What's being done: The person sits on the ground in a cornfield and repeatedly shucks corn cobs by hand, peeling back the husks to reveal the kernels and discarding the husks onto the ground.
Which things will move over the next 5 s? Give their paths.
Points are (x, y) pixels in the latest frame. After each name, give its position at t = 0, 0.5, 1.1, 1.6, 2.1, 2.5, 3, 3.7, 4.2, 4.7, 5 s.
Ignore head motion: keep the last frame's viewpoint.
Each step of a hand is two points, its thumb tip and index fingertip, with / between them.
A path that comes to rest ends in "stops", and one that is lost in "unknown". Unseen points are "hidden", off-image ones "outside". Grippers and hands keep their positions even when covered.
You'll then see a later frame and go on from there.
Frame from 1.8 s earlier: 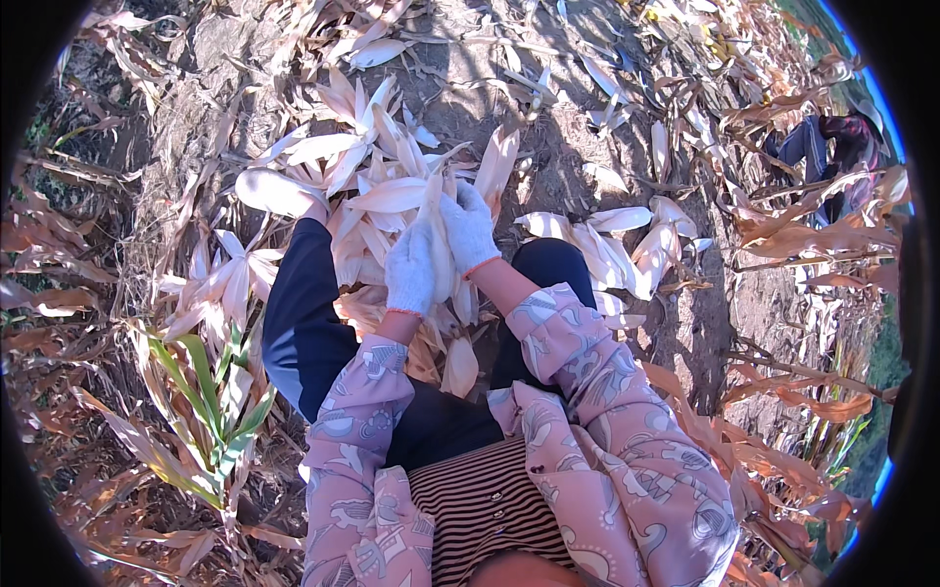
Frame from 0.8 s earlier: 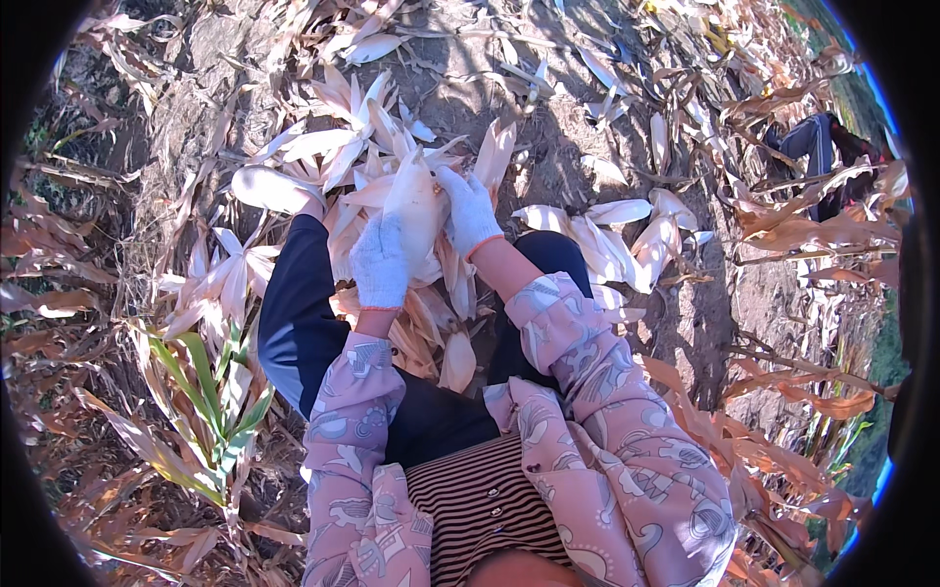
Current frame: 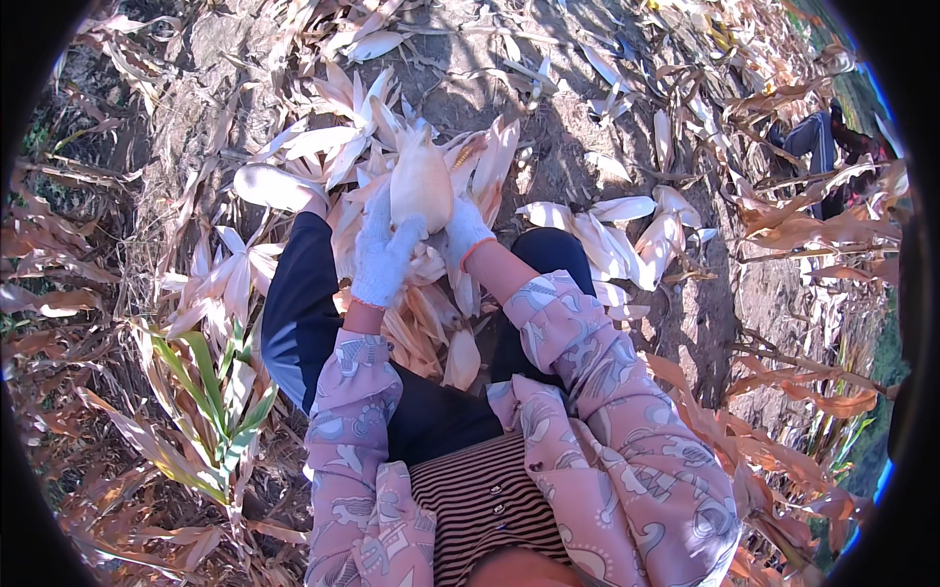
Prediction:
ear of corn with yellow kernels: (420, 183) (416, 209) (402, 194) (429, 181) (396, 218) (389, 212) (381, 221) (397, 229) (400, 222) (411, 218) (446, 179)
bunch of dry corn husk: hidden (481, 229) (352, 188) hidden hidden hidden hidden hidden hidden hidden hidden
left hand: (410, 226)/(391, 191) (452, 247)/(449, 230) (370, 215)/(384, 225) (391, 215)/(361, 212) (379, 216)/(386, 210) (363, 218)/(371, 208) (356, 203)/(356, 200) (360, 214)/(367, 193) (365, 205)/(367, 198) (359, 211)/(365, 208) (309, 222)/(312, 214)
right hand: (413, 223)/(410, 201) (432, 212)/(413, 202) (408, 206)/(391, 196) (438, 173)/(420, 173) (408, 217)/(399, 205) (388, 232)/(405, 203) (389, 238)/(389, 216) (407, 233)/(386, 218) (391, 235)/(392, 208) (401, 218)/(402, 201) (467, 155)/(458, 154)

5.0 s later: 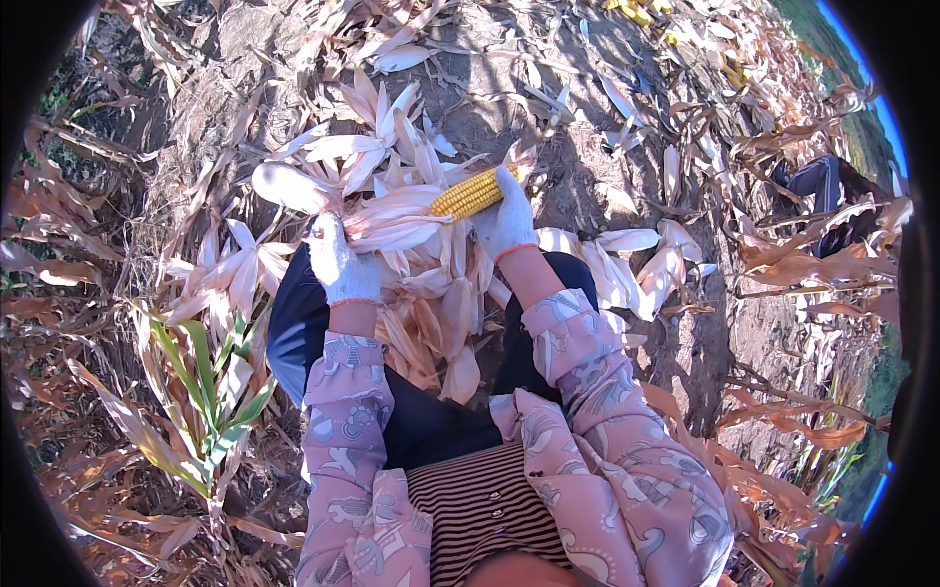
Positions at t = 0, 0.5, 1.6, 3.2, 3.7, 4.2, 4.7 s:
ear of corn with yellow kernels: (473, 194) (505, 197) (437, 265) (582, 188) hidden hidden hidden
bunch of dry corn husk: (394, 220) (472, 182) (438, 210) hidden hidden hidden hidden
left hand: (334, 218)/(339, 210) (446, 240)/(414, 210) (413, 227)/(403, 207) (433, 308)/(425, 271) (436, 276)/(430, 270) (452, 267)/(443, 247) (375, 231)/(368, 209)
right hand: (497, 173)/(487, 171) (508, 176)/(501, 177) (437, 291)/(445, 251) (582, 167)/(578, 171) (462, 280)/(463, 280) (427, 327)/(432, 283) (436, 344)/(433, 311)

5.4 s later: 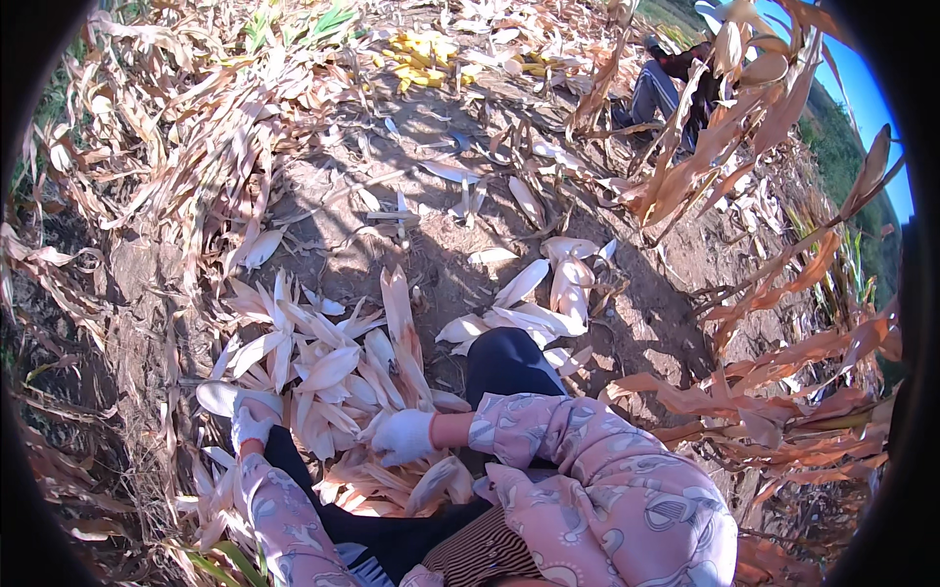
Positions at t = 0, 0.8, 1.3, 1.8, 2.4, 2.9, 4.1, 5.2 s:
ear of corn in pale husk: hidden (537, 363) (537, 363) (537, 363) (531, 365) (527, 372) (381, 309) (341, 307)
left hand: (272, 422)/(246, 407) (257, 392)/(256, 387) (322, 447)/(323, 442) (337, 447)/(338, 442) (348, 447)/(347, 442) (360, 450)/(358, 444) (354, 390)/(385, 385) (367, 376)/(341, 361)
right hand: (387, 463)/(387, 452) (375, 416)/(371, 403) (567, 364)/(571, 363) (551, 381)/(552, 379) (546, 372)/(545, 360) (540, 367)/(538, 364) (372, 323)/(365, 317) (324, 304)/(331, 294)

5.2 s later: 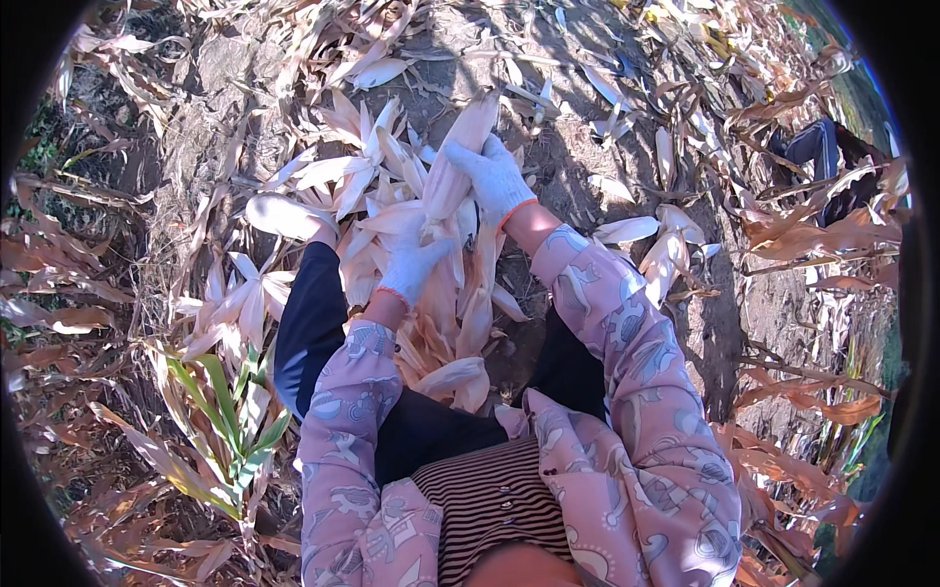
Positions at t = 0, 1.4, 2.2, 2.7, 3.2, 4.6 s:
ear of corn in pale husk: (458, 158) (453, 211) (414, 223) (442, 221) (451, 176) (427, 225)
bunch of dry corn husk: hidden hidden (302, 210) (333, 200) (354, 208) hidden
left hand: (453, 242)/(428, 214) (453, 239)/(443, 219) (306, 229)/(326, 213) (377, 216)/(384, 208) (376, 227)/(393, 225) (410, 234)/(410, 227)
right hand: (448, 147)/(455, 141) (467, 148)/(446, 151) (464, 181)/(440, 201) (442, 206)/(427, 209) (439, 199)/(439, 162) (442, 201)/(428, 197)

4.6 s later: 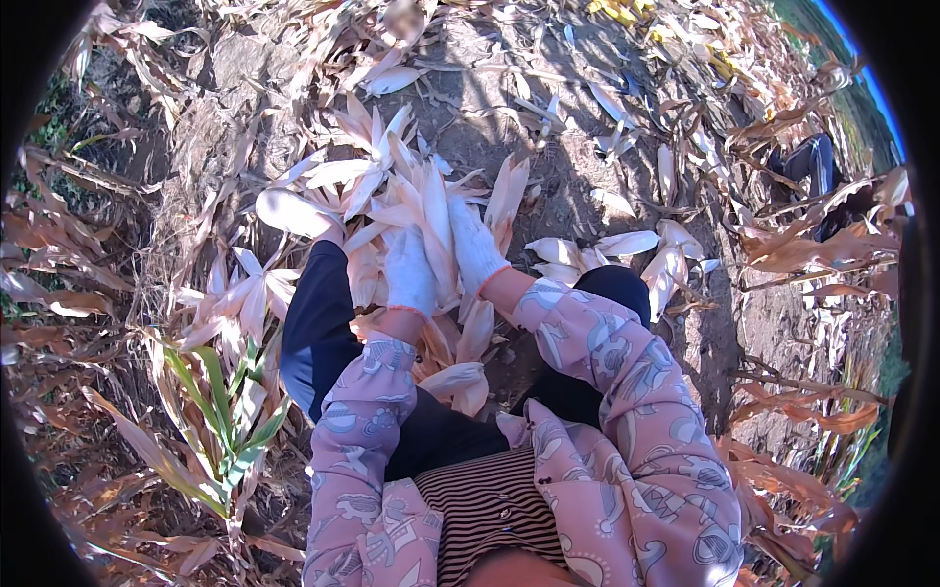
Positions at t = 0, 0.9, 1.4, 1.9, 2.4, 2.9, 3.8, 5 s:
ear of corn in pale husk: (438, 227) (471, 201) (479, 178) (484, 209) (478, 205) (459, 221) (466, 200) (435, 230)
left hand: (421, 235)/(421, 228) (385, 218)/(400, 222) (465, 262)/(451, 243) (468, 303)/(485, 287) (460, 257)/(455, 221) (434, 235)/(446, 231) (390, 220)/(399, 218) (411, 224)/(417, 218)
right hand: (456, 202)/(441, 199) (483, 171)/(479, 172) (482, 158)/(486, 149) (490, 156)/(450, 173) (492, 156)/(456, 172) (466, 183)/(465, 171) (465, 182)/(462, 170) (424, 251)/(432, 204)

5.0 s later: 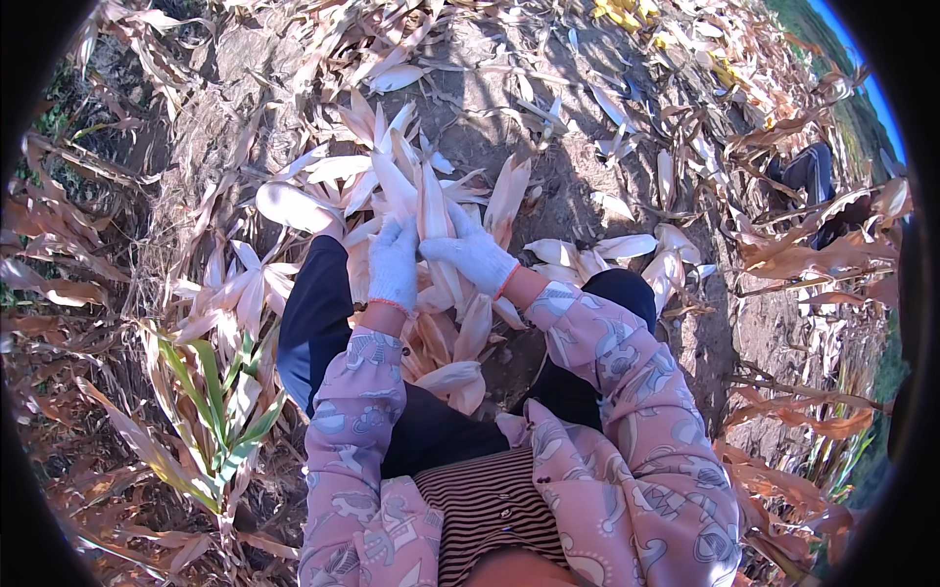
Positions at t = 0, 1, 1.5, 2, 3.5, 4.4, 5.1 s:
ear of corn in pale husk: (436, 227) (438, 230) (448, 214) (466, 214) (467, 216) (543, 151) (449, 208)
left hand: (412, 220)/(418, 215) (417, 219)/(430, 224) (383, 217)/(393, 214) (386, 221)/(407, 213) (455, 245)/(456, 242) (409, 227)/(422, 225) (400, 227)/(386, 204)
right hand: (426, 247)/(434, 201) (422, 251)/(434, 193) (450, 198)/(447, 184) (450, 216)/(451, 210) (451, 209)/(432, 210) (514, 139)/(515, 136) (442, 221)/(441, 188)

